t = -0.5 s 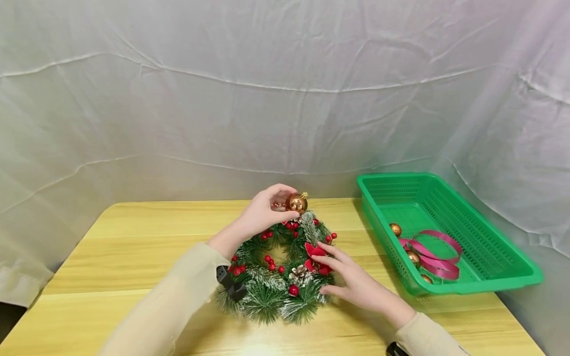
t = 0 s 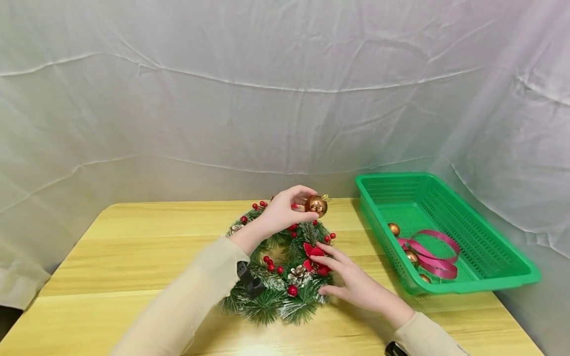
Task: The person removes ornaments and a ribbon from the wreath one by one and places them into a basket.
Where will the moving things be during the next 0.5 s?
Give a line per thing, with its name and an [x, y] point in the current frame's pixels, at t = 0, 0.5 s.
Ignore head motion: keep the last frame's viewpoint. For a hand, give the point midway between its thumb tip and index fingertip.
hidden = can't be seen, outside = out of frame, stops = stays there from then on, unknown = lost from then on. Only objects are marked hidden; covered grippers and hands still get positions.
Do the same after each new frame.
shiny gold ball ornament: [316, 206] [352, 208]
left hand: [320, 205] [356, 209]

